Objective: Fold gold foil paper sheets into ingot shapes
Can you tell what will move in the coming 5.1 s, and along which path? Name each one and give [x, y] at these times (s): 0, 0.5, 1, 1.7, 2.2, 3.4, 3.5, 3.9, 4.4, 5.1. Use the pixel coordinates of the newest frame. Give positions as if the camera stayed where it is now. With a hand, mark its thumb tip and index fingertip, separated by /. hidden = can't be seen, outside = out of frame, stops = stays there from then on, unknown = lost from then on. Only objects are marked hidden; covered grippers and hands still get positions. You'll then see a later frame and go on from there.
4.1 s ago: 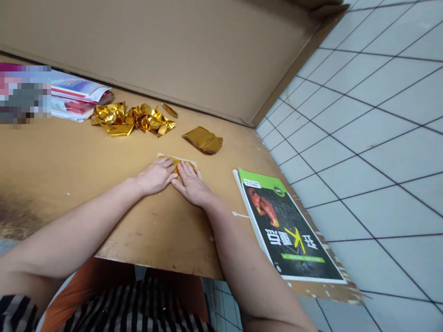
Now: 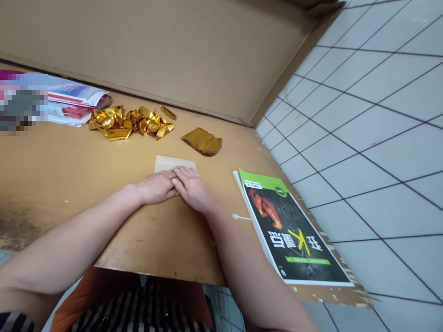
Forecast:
gold foil sheet with tan paper backing: [175, 166] [175, 170] [175, 170] [176, 167] [176, 170] [173, 166] [173, 165] [166, 161] [167, 160] [172, 163]
left hand: [178, 191]/[185, 177] [165, 183]/[169, 175] [166, 174]/[162, 178] [175, 189]/[188, 179] [166, 179]/[165, 177] [180, 190]/[182, 176] [178, 186]/[179, 173] [175, 183]/[179, 170] [172, 182]/[172, 166] [179, 176]/[173, 160]
right hand: [173, 179]/[168, 171] [173, 187]/[179, 170] [173, 186]/[182, 170] [166, 188]/[171, 170] [175, 188]/[180, 174] [180, 180]/[185, 175] [179, 179]/[184, 172] [158, 164]/[162, 154] [169, 166]/[171, 156] [173, 166]/[174, 157]

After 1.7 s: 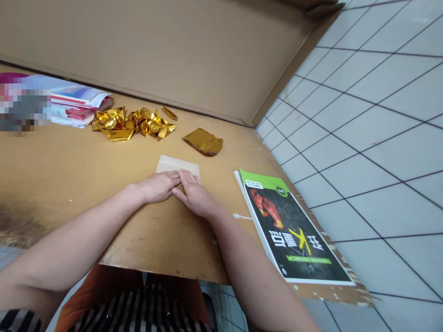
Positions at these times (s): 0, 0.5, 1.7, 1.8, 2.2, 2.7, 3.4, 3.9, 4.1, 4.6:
gold foil sheet with tan paper backing: [178, 167] [178, 171] [175, 166] [174, 165] [168, 161] [169, 161] [174, 164] [173, 162] [174, 163] [178, 163]
left hand: [177, 189]/[189, 180] [168, 179]/[167, 177] [181, 190]/[184, 177] [180, 186]/[181, 173] [177, 183]/[181, 170] [174, 182]/[174, 166] [181, 177]/[175, 161] [164, 167]/[163, 155] [163, 167]/[163, 156] [178, 161]/[174, 155]
right hand: [168, 187]/[173, 170] [177, 188]/[182, 174] [182, 180]/[186, 175] [181, 179]/[185, 172] [161, 164]/[164, 154] [171, 166]/[173, 157] [174, 167]/[175, 157] [159, 166]/[161, 154] [158, 169]/[162, 159] [175, 165]/[177, 156]

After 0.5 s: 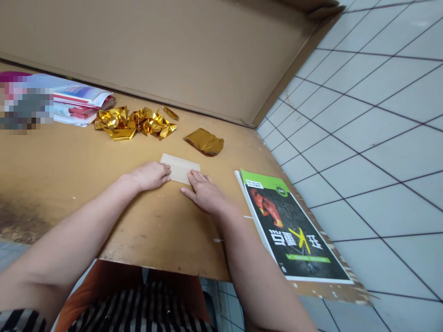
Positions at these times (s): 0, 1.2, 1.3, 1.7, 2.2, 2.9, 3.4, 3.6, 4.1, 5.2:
gold foil sheet with tan paper backing: [179, 170] [177, 166] [176, 164] [170, 160] [171, 160] [175, 163] [175, 162] [175, 162] [179, 163] [172, 163]
left hand: [169, 178]/[169, 176] [183, 189]/[185, 176] [181, 185]/[182, 173] [179, 182]/[183, 169] [176, 181]/[176, 166] [183, 176]/[177, 160] [166, 166]/[165, 155] [165, 166]/[165, 155] [180, 160]/[176, 154] [167, 157]/[163, 143]
right hand: [178, 187]/[183, 173] [183, 179]/[188, 174] [182, 178]/[187, 171] [163, 163]/[166, 153] [173, 165]/[175, 156] [176, 166]/[177, 157] [161, 165]/[163, 153] [160, 168]/[163, 158] [177, 164]/[179, 156] [178, 165]/[179, 156]

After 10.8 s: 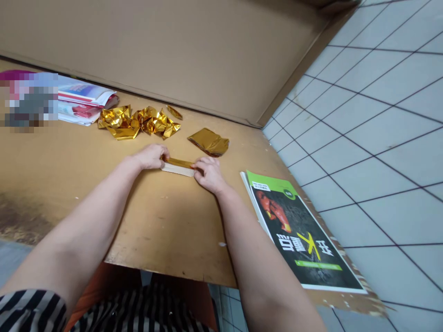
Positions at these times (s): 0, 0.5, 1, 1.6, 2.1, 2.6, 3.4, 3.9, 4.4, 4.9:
gold foil sheet with tan paper backing: [179, 167] [185, 169] [178, 164] [177, 166] [176, 165] [181, 167] [178, 165] [179, 167] [163, 166] [178, 157]
left hand: [160, 164]/[167, 162] [176, 169]/[179, 168] [181, 175]/[185, 165] [171, 168]/[169, 156] [170, 165]/[168, 155] [179, 172]/[181, 164] [176, 174]/[175, 161] [175, 171]/[172, 159] [166, 163]/[166, 154] [169, 166]/[177, 166]
right hand: [195, 171]/[187, 168] [190, 172]/[186, 169] [167, 174]/[173, 159] [178, 173]/[183, 162] [178, 174]/[183, 162] [176, 173]/[183, 162] [174, 172]/[180, 161] [180, 175]/[187, 164] [150, 190]/[157, 173] [164, 176]/[168, 162]

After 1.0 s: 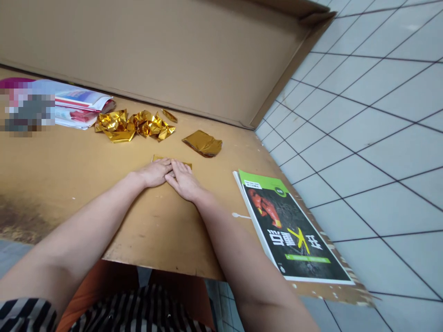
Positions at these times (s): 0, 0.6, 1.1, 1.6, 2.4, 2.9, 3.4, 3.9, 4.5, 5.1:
gold foil sheet with tan paper backing: [173, 164] [172, 166] [171, 166] [176, 167] [173, 166] [174, 167] [158, 166] [172, 157] [178, 162] [179, 162]
left hand: [175, 175]/[180, 165] [166, 168]/[164, 157] [164, 166]/[164, 156] [173, 172]/[176, 165] [171, 174]/[170, 162] [169, 171]/[167, 160] [161, 164]/[162, 156] [163, 166]/[171, 167] [159, 166]/[168, 159] [164, 169]/[172, 166]
right hand: [162, 174]/[167, 160] [173, 173]/[177, 163] [172, 174]/[178, 162] [171, 173]/[178, 163] [169, 172]/[175, 161] [174, 175]/[182, 165] [145, 189]/[152, 173] [159, 176]/[163, 163] [160, 181]/[161, 158] [164, 177]/[164, 165]

